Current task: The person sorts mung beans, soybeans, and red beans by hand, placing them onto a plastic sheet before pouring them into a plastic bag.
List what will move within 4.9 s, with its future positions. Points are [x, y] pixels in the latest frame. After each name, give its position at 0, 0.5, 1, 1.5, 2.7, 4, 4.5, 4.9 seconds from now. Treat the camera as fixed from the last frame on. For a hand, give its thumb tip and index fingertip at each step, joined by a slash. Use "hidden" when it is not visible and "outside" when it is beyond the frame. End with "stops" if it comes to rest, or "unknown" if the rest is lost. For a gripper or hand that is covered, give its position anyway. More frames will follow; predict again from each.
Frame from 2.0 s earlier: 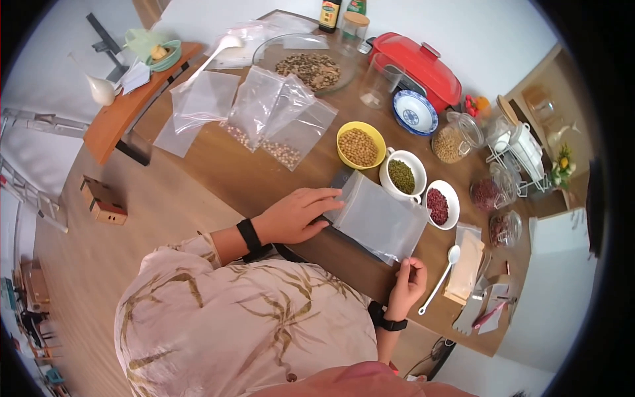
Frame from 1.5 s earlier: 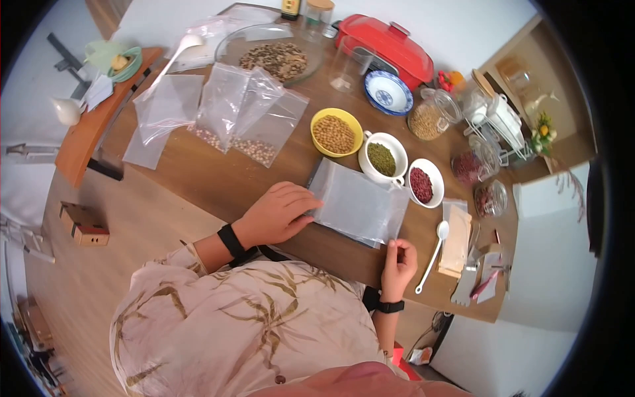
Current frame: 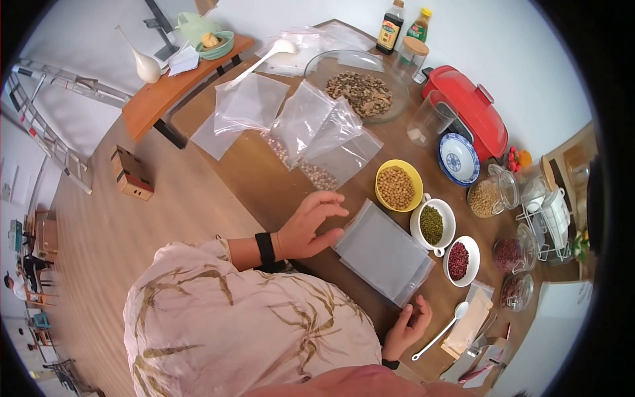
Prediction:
clear plastic zip bag: [296, 121] [299, 115] [299, 106] [428, 276] [406, 283] [420, 278] stops
pile of mixed beans: [278, 148] hidden hidden hidden hidden [410, 278] [411, 279] [405, 278]
left hand: [337, 234]/[345, 214] [303, 137]/[294, 116] [265, 126]/[280, 111] [400, 288]/[424, 273] [407, 240]/[422, 241] [401, 243]/[414, 241] [402, 244]/[412, 242] [401, 247]/[411, 246]
right hand: [410, 307]/[419, 298] [408, 305]/[410, 300] [419, 315]/[424, 307] [381, 293]/[431, 296] [402, 307]/[408, 298] [428, 308]/[434, 304] stops

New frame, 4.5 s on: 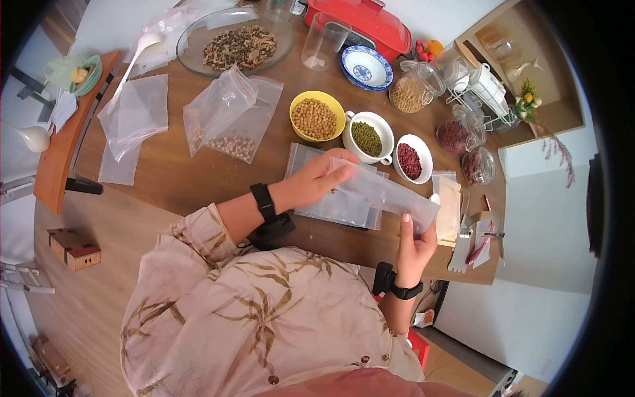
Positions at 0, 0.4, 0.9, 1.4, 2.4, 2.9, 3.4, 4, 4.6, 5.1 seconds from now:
clear plastic zip bag: [383, 193] [382, 195] [383, 190] [383, 190] [382, 186] [383, 182] [380, 183] [379, 183] [383, 182] [383, 174]
pile of mixed beans: [373, 198] [369, 198] [339, 183] [338, 179] [341, 180] [342, 178] [346, 181] stops
left hand: [347, 171]/[356, 164] [348, 174]/[356, 168] [345, 170]/[355, 161] [341, 157]/[353, 159] [337, 153]/[350, 163] [336, 152]/[350, 161] [346, 176]/[354, 164] [344, 173]/[354, 161] [345, 173]/[351, 163] [346, 167]/[352, 159]
right hand: [404, 216]/[408, 210] [402, 219]/[405, 212] [411, 217]/[423, 204] [412, 220]/[425, 205] [425, 219]/[422, 205] [427, 213]/[426, 199] [426, 214]/[429, 197] [381, 258]/[389, 238] [373, 268]/[371, 262] [374, 221]/[378, 209]

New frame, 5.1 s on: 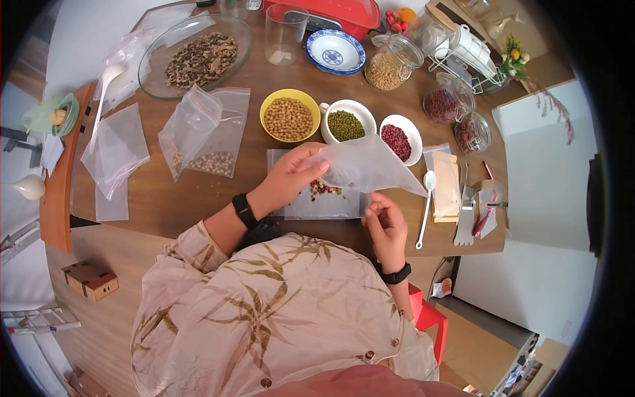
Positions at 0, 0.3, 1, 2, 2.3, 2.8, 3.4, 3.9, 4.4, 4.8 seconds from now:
clear plastic zip bag: [366, 166] [367, 155] [361, 167] [368, 166] [366, 149] [344, 113] [290, 78] [268, 89] [210, 84] [110, 146]
left hand: [326, 165]/[332, 154] [322, 162]/[330, 149] [324, 164]/[331, 152] [324, 162]/[330, 151] [320, 156]/[327, 148] [301, 143]/[311, 140] [262, 127]/[277, 118] [242, 137]/[259, 127] [173, 143]/[179, 129] [113, 156]/[99, 146]
right hand: [366, 212]/[369, 199] [350, 208]/[353, 193] [363, 191]/[365, 193] [405, 198]/[408, 188] [377, 209]/[378, 201] stops

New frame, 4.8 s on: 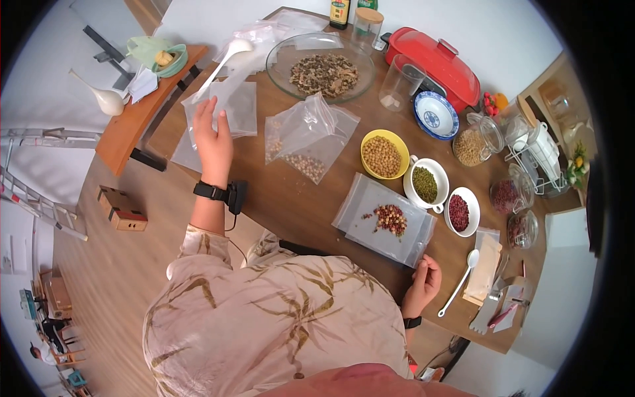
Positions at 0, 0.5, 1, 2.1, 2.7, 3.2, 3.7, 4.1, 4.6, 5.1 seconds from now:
clear plastic zip bag: [220, 104] [235, 114] stops
left hand: [224, 113]/[214, 98] [264, 155]/[266, 145] [327, 248]/[336, 245] [328, 241]/[330, 236] [361, 252]/[369, 270] [386, 140]/[393, 138] [394, 176]/[393, 187] [383, 207]/[386, 205] [378, 204]/[385, 204] [377, 209]/[385, 210]
right hand: [423, 263]/[423, 258] [422, 263]/[422, 258] [419, 263]/[420, 258] [426, 266]/[427, 261] [366, 274]/[366, 264] [436, 269]/[437, 261] [426, 265]/[429, 258] [426, 270]/[429, 264] [387, 233]/[392, 218] [399, 239]/[401, 230]

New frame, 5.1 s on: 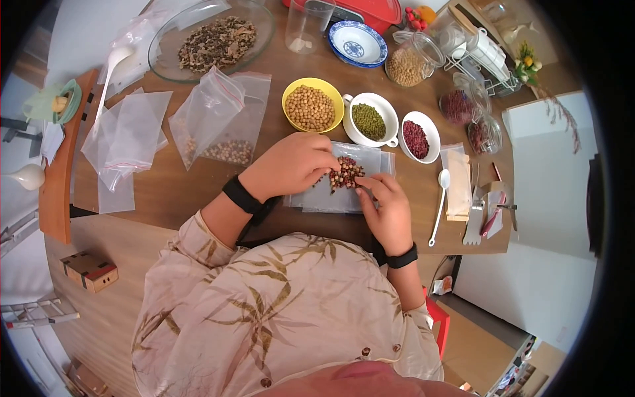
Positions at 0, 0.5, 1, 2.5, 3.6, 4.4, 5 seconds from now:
left hand: [326, 170]/[336, 169] [330, 183]/[335, 177] [327, 150]/[335, 145] [328, 167]/[331, 163] [316, 135]/[335, 147] [317, 123]/[326, 98] [327, 167]/[335, 161]
right hand: [361, 192]/[360, 183] [357, 192]/[361, 185] [372, 186]/[375, 184] [360, 174]/[362, 170] [355, 185]/[348, 168] [363, 176]/[362, 169] [361, 176]/[362, 170]

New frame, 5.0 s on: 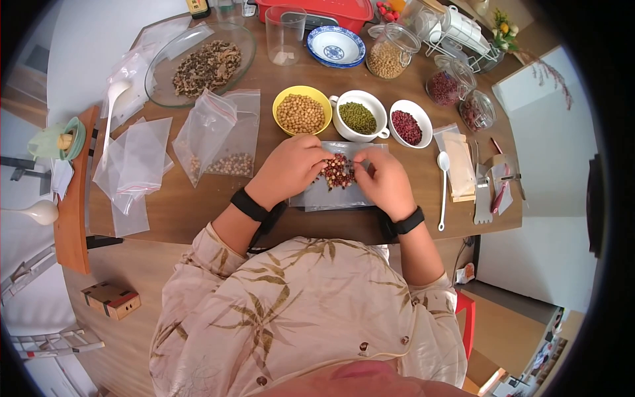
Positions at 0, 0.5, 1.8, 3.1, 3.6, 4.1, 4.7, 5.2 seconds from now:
left hand: [323, 166]/[329, 159] [318, 161]/[328, 154] [313, 134]/[330, 142] [316, 138]/[325, 145] [277, 113]/[299, 110] [270, 100]/[284, 86] [319, 150]/[321, 146] [318, 173]/[319, 167]
right hand: [357, 170]/[357, 163] [344, 165]/[338, 158] [345, 152]/[339, 142] [341, 152]/[341, 148] [358, 161]/[355, 154] [344, 170]/[340, 163] [338, 167]/[336, 163] [332, 164]/[334, 161]

